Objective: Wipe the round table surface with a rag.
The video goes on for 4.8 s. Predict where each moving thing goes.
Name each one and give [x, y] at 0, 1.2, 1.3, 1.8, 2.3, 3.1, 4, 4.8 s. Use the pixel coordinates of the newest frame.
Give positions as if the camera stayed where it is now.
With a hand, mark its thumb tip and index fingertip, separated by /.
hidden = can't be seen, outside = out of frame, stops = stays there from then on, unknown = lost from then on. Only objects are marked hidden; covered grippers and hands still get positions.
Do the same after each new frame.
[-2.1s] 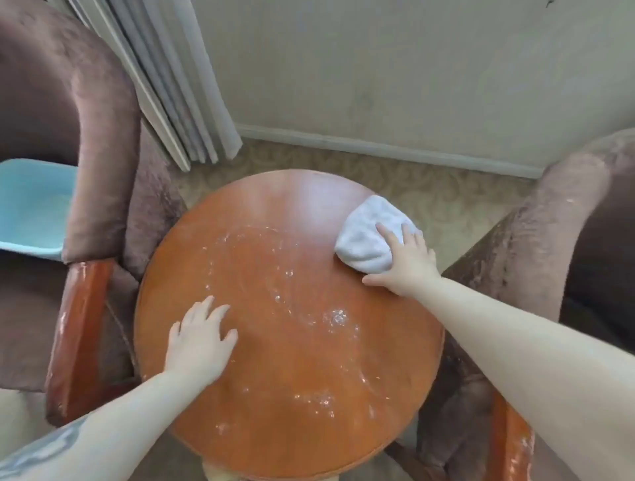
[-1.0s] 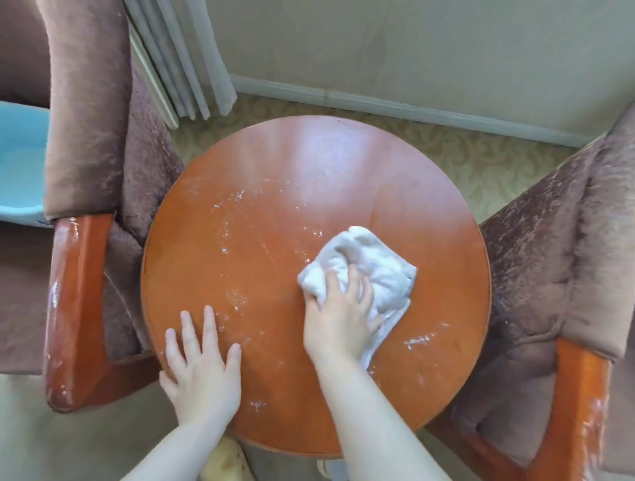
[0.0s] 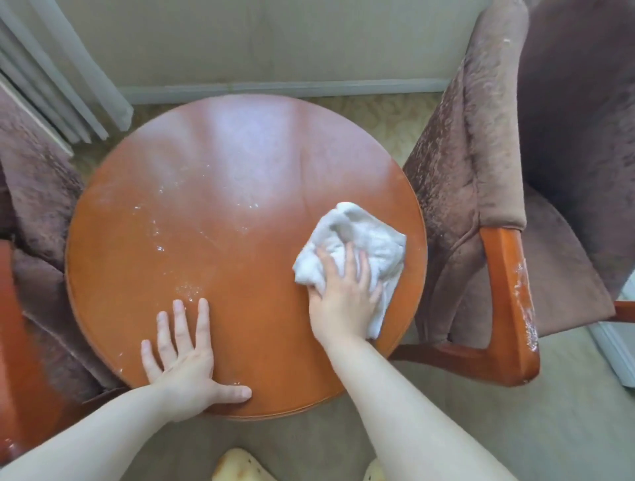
white cleaning rag: [351, 260] [268, 339] [234, 282] [239, 266] [265, 241] [274, 245] [158, 252] [199, 200]
left hand: [260, 393]/[197, 298] [141, 336]/[106, 331] [140, 341]/[110, 330] [127, 342]/[109, 313] [139, 324]/[102, 308] [142, 305]/[103, 295] [147, 312]/[130, 296] [150, 308]/[113, 295]
right hand: [311, 285]/[318, 247] [298, 369]/[257, 347] [213, 334]/[209, 277] [192, 305]/[206, 258] [212, 262]/[228, 221] [308, 259]/[270, 256] [204, 270]/[161, 270] [166, 250]/[166, 213]

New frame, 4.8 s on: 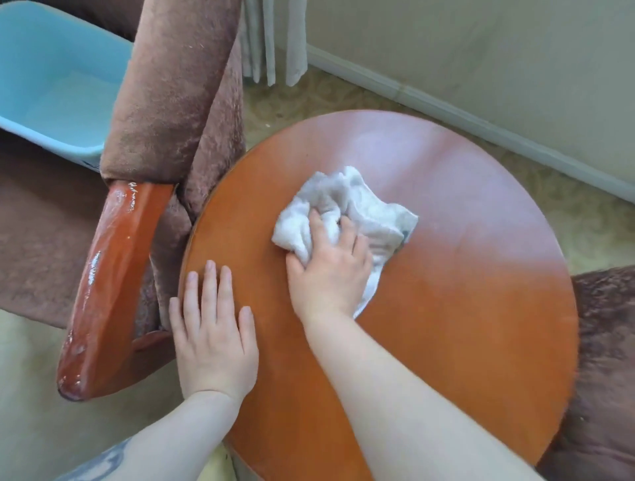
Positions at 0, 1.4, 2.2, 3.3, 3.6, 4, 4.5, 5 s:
white cleaning rag: [344, 226] [503, 281] [456, 274] [313, 179] [240, 325] [240, 357] [376, 448] [439, 390]
left hand: [242, 308]/[219, 272] [307, 303]/[294, 261] [313, 298]/[306, 270] [283, 330]/[285, 288] [150, 330]/[169, 312] [206, 316]/[195, 281] [341, 399]/[339, 339] [357, 385]/[345, 332]
right hand: [287, 259]/[305, 220] [441, 279]/[465, 268] [458, 305]/[457, 265] [320, 211]/[308, 168] [256, 366]/[225, 337] [211, 419]/[201, 362] outside/[363, 441] [436, 438]/[434, 389]

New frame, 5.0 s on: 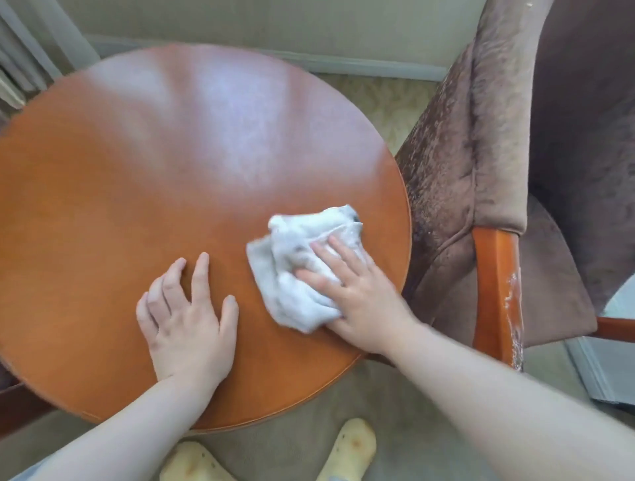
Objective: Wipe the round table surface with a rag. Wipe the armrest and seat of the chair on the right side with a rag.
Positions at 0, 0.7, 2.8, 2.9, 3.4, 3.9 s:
white cleaning rag: [306, 266] [346, 243] [496, 377] [488, 378] [507, 313] [472, 304]
left hand: [226, 299]/[199, 262] [227, 292]/[200, 266] [530, 219]/[502, 215] [528, 216]/[502, 216] [535, 205]/[503, 198] [543, 170]/[506, 175]
right hand: [320, 304]/[302, 267] [364, 254]/[340, 223] [511, 377]/[487, 374] [500, 377]/[483, 376] [480, 357]/[519, 318] [479, 347]/[459, 331]

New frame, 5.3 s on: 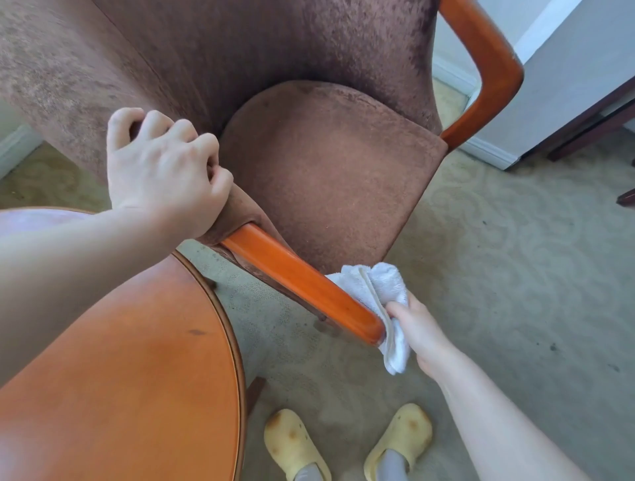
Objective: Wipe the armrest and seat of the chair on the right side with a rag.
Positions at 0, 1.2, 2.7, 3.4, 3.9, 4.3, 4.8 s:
white cleaning rag: [377, 305] [351, 267] outside [509, 42] [519, 103] [520, 19] [523, 91]
left hand: [213, 153]/[201, 173] [229, 177]/[224, 197] outside outside outside outside outside
right hand: [384, 310]/[373, 294] [374, 258]/[353, 241] [445, 18]/outside [512, 54]/[509, 43] [512, 87]/[505, 96] [505, 39]/[516, 21] [515, 97]/[532, 77]

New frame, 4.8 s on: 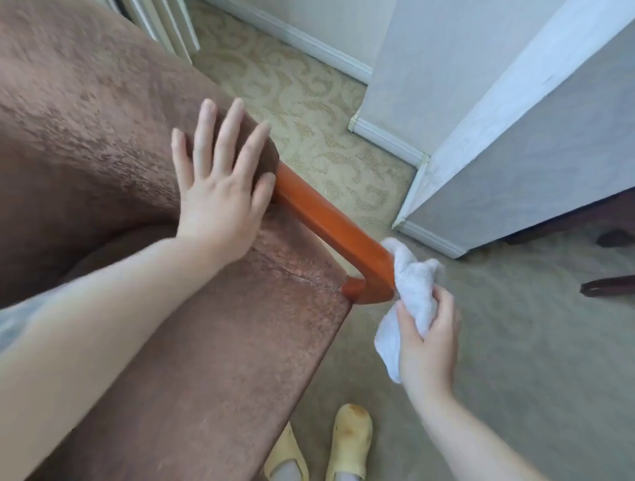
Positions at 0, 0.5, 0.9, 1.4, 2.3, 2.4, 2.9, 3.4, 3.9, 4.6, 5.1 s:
white cleaning rag: [409, 303] [333, 286] [306, 284] [264, 327] [188, 386] outside outside outside outside outside outside
left hand: [263, 171]/[260, 123] [236, 353]/[218, 311] [233, 349]/[224, 302] [209, 360]/[203, 320] outside outside outside outside outside outside outside
right hand: [399, 307]/[419, 284] [335, 324]/[314, 295] [318, 316]/[295, 289] [272, 380]/[237, 356] [191, 431]/[162, 414] outside outside outside outside outside outside

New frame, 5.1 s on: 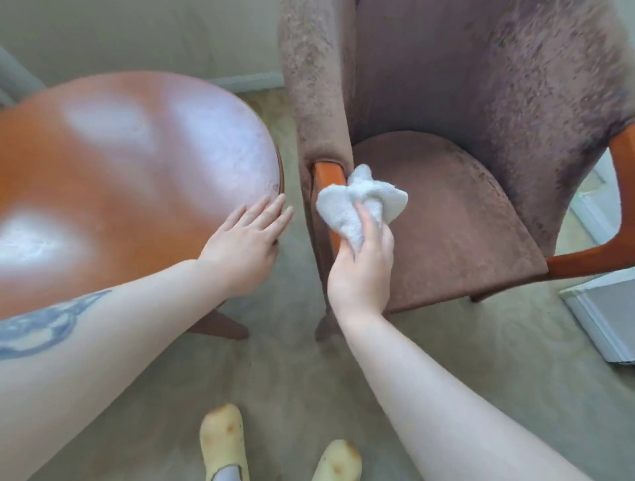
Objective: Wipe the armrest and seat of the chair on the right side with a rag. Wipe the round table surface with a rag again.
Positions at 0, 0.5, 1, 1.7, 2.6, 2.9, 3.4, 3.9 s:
white cleaning rag: [359, 204] [133, 276] outside [95, 178] [7, 171] outside [127, 135] [179, 148]
left hand: [273, 239]/[290, 197] [38, 299]/[25, 263] outside outside outside outside outside outside
right hand: [352, 236]/[359, 195] [143, 336]/[99, 320] outside [110, 217]/[86, 188] [57, 180]/[26, 179] outside [112, 188]/[110, 156] [149, 183]/[162, 152]

